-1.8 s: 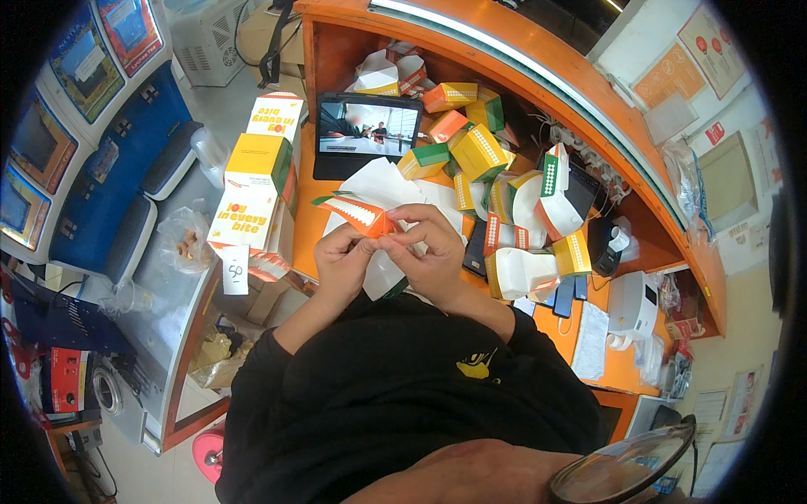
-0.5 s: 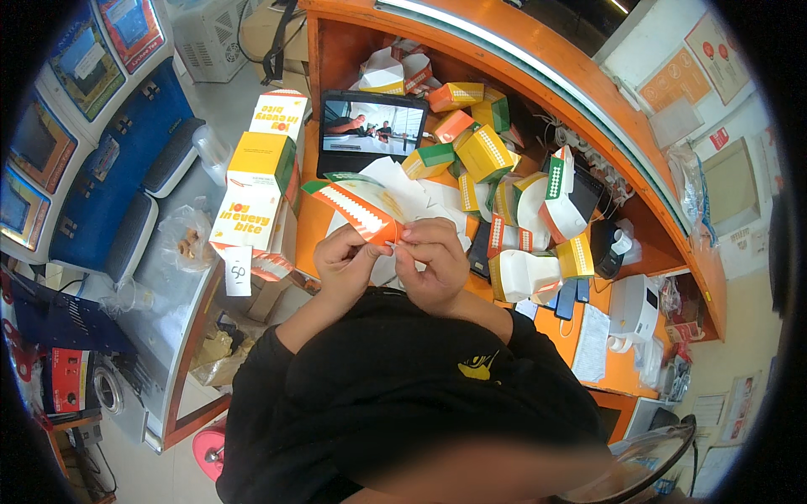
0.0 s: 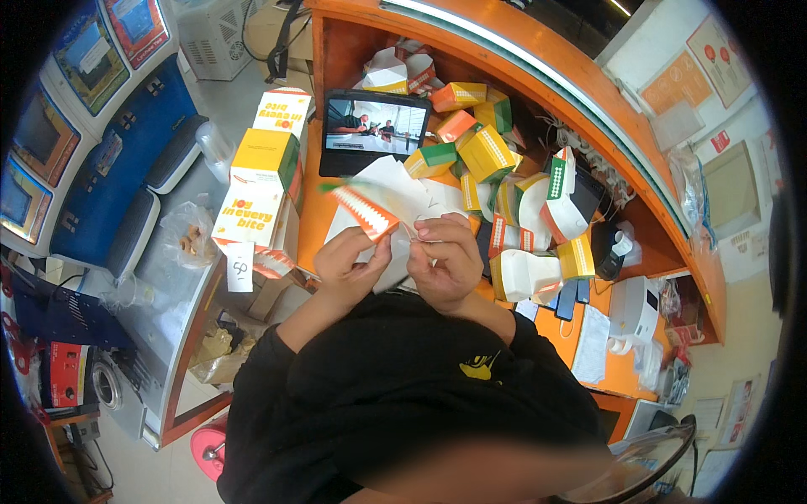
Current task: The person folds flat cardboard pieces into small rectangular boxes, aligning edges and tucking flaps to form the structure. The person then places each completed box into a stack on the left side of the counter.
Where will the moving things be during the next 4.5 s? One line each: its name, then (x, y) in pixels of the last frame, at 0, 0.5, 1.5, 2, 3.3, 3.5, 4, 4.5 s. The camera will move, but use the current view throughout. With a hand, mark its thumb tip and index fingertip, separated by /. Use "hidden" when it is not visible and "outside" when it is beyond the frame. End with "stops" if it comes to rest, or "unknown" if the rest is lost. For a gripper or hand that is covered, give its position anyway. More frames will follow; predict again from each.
yellow carton with green and orange sides: (381, 212) (375, 215) (394, 246) (413, 240) (411, 252) (383, 252) (415, 238) (401, 222)
left hand: (387, 240)/(382, 231) (390, 250)/(389, 241) (374, 220)/(359, 198) (396, 241)/(395, 240) (395, 242)/(379, 203) (357, 221)/(343, 200) (349, 240)/(362, 193) (408, 276)/(377, 186)
right hand: (408, 243)/(417, 252) (398, 257)/(414, 259) (431, 218)/(425, 202) (417, 224)/(416, 211) (400, 243)/(393, 238) (437, 219)/(429, 209) (467, 214)/(460, 211) (419, 213)/(435, 179)

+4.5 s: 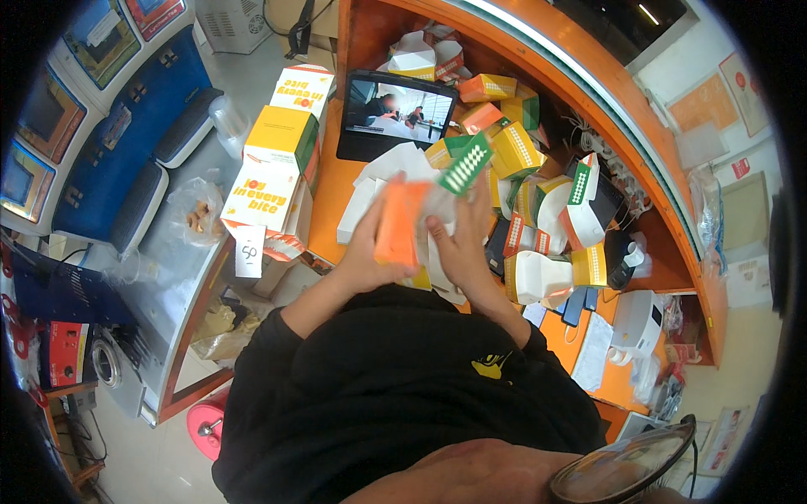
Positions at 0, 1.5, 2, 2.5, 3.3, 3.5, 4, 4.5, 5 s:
yellow carton with green and orange sides: (422, 217) (402, 229) (384, 173) (281, 140) (288, 158) (286, 150) (299, 139) (296, 132) (287, 111)
stack of nested cartons with paper tag: (282, 149) (282, 149) (282, 149) (282, 149) (282, 151) (285, 139) (305, 128) (303, 117) (304, 91)
left hand: (425, 274)/(400, 176) (329, 147)/(316, 90) (287, 149)/(276, 120) (261, 142)/(270, 127) (272, 152)/(268, 131) (269, 145)/(273, 129) (271, 145)/(303, 150) (268, 138)/(301, 142) (247, 137)/(282, 135)
right hand: (441, 208)/(460, 174) (419, 282)/(422, 216) (402, 224)/(408, 156) (296, 176)/(293, 113) (303, 188)/(301, 134) (298, 182)/(295, 127) (314, 163)/(307, 116) (308, 157)/(308, 108) (297, 142)/(303, 88)

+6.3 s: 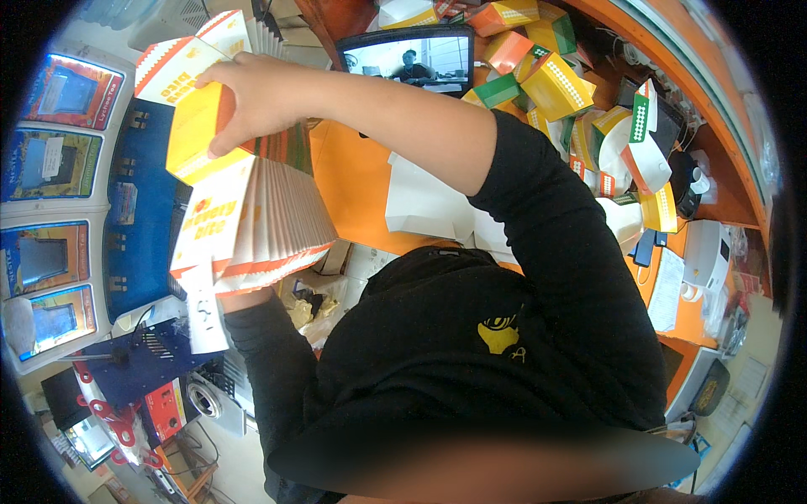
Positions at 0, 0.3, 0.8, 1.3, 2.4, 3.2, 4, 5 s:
yellow carton with green and orange sides: (202, 129) (271, 158) (329, 150) (332, 164) (376, 152) (335, 171) (315, 180) hidden
stack of nested cartons with paper tag: (246, 157) (295, 180) (335, 167) (325, 189) (349, 185) (335, 187) (332, 194) (332, 194)
yellow carton with green and orange sides: (556, 87) (556, 87) (556, 87) (556, 87) (556, 87) (555, 89) (356, 182) (327, 171)
left hand: (214, 198)/(243, 176) (231, 211)/(258, 191) (311, 170)/(337, 164) (328, 177)/(316, 147) (380, 178)/(367, 152) (330, 186)/(334, 166) (255, 203)/(306, 159) (317, 191)/(282, 168)
right hand: (220, 159)/(208, 81) (293, 190)/(280, 123) (363, 170)/(330, 121) (368, 177)/(336, 131) (392, 104)/(377, 111) (525, 77)/(557, 48) (340, 137)/(321, 115) (310, 157)/(313, 147)

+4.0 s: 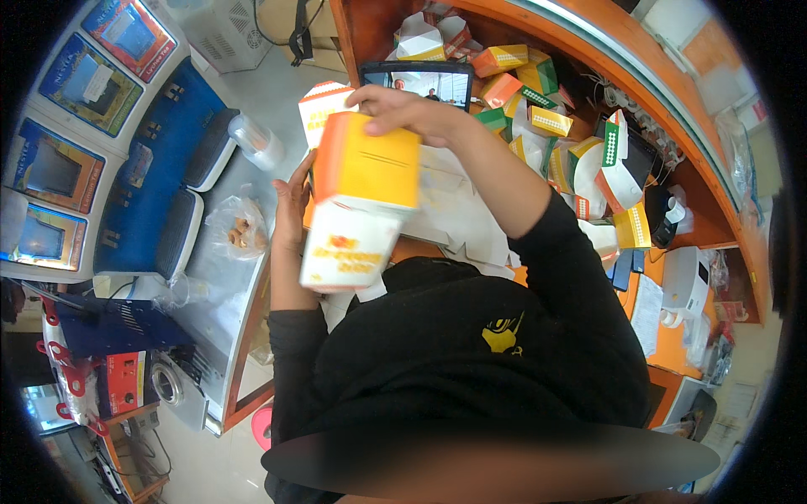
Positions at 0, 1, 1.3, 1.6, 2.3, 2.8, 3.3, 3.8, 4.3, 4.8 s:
yellow carton with green and orange sides: (366, 164) (335, 171) (342, 165) (343, 162) (343, 162) (343, 162) (343, 162) hidden hidden hidden
yellow carton with green and orange sides: (489, 121) (489, 121) (489, 121) (481, 127) (415, 148) (428, 158) (382, 129) (337, 172) (336, 165) (333, 160)
left hand: (271, 176)/(320, 154) (323, 186)/(295, 162) (339, 168)/(335, 145) (337, 168)/(336, 146) (332, 163)/(328, 136) (334, 160)/(330, 135) (296, 164)/(318, 133) (317, 161)/(304, 144) (317, 160)/(312, 145) (307, 159)/(309, 149)
right hand: (360, 123)/(345, 111) (322, 155)/(325, 149) (346, 143)/(339, 136) (465, 139)/(458, 111) (436, 101)/(421, 104) (442, 173)/(458, 172) (415, 114)/(417, 106) (361, 118)/(350, 119) (347, 108)/(331, 95) (347, 112)/(338, 86)

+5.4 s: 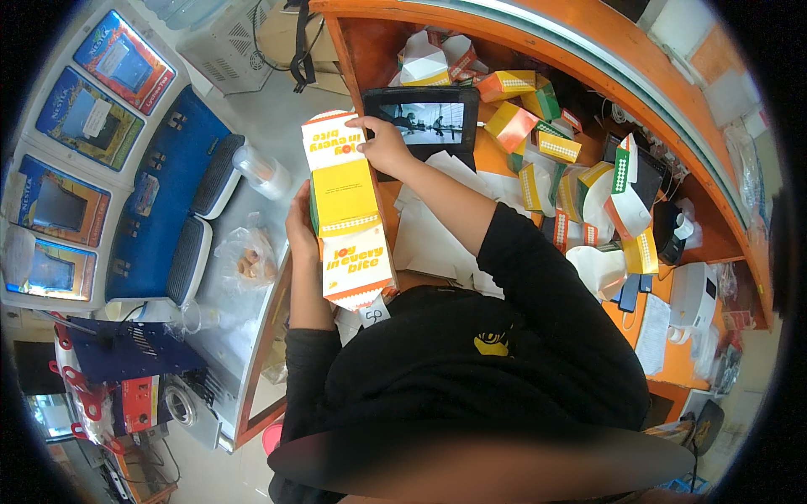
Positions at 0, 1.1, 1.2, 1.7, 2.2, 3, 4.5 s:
yellow carton with green and orange sides: (344, 194) (344, 210) (344, 211) (340, 224) (340, 224) (340, 224) hidden
yellow carton with green and orange sides: (506, 86) (506, 86) (506, 86) (506, 86) (506, 95) (362, 203) (350, 207)
left hand: (292, 196)/(308, 179) (320, 198)/(317, 184) (324, 193)/(305, 172) (341, 185)/(307, 159) (350, 173)/(320, 153) (277, 191)/(290, 173) (330, 194)/(334, 171)
right hand: (358, 146)/(347, 126) (345, 192)/(353, 173) (345, 192)/(354, 174) (394, 145)/(397, 118) (511, 130)/(508, 109) (406, 159)/(372, 163) (386, 151)/(381, 146)

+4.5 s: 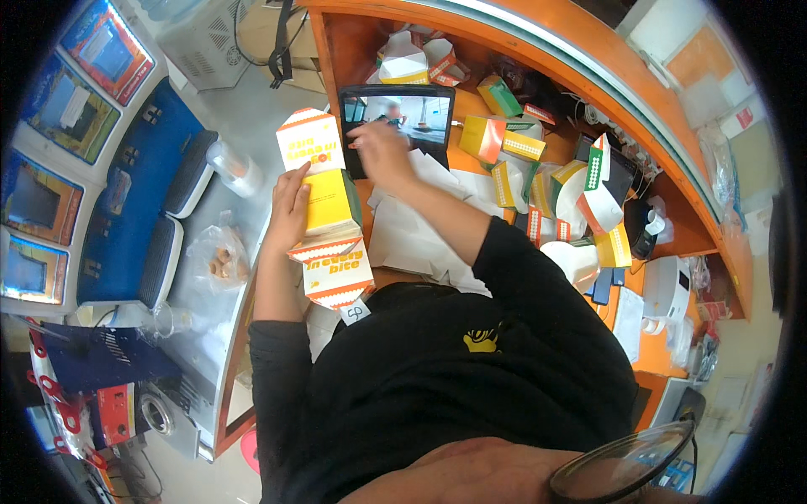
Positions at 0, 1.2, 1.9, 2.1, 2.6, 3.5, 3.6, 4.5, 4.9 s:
yellow carton with green and orange sides: (483, 139) (351, 150) (320, 194) (319, 197) (320, 199) (327, 195) (326, 194) (325, 202) (325, 202)
yellow carton with green and orange sides: hidden (401, 169) (401, 169) (401, 169) (401, 169) (395, 168) (392, 157) (289, 144) (301, 152)
left hand: (305, 186)/(309, 163) (292, 171)/(298, 150) (301, 177)/(294, 168) (301, 175)/(295, 167) (303, 164)/(281, 152) (310, 166)/(312, 157) (307, 168)/(309, 157) (286, 175)/(276, 146) (246, 170)/(280, 142)
right hand: (362, 143)/(357, 139) (386, 121)/(389, 93) (332, 189)/(352, 150) (327, 187)/(324, 144) (322, 191)/(332, 156) (378, 193)/(377, 184) (382, 177)/(381, 168) (322, 145)/(346, 113) (310, 145)/(321, 127)

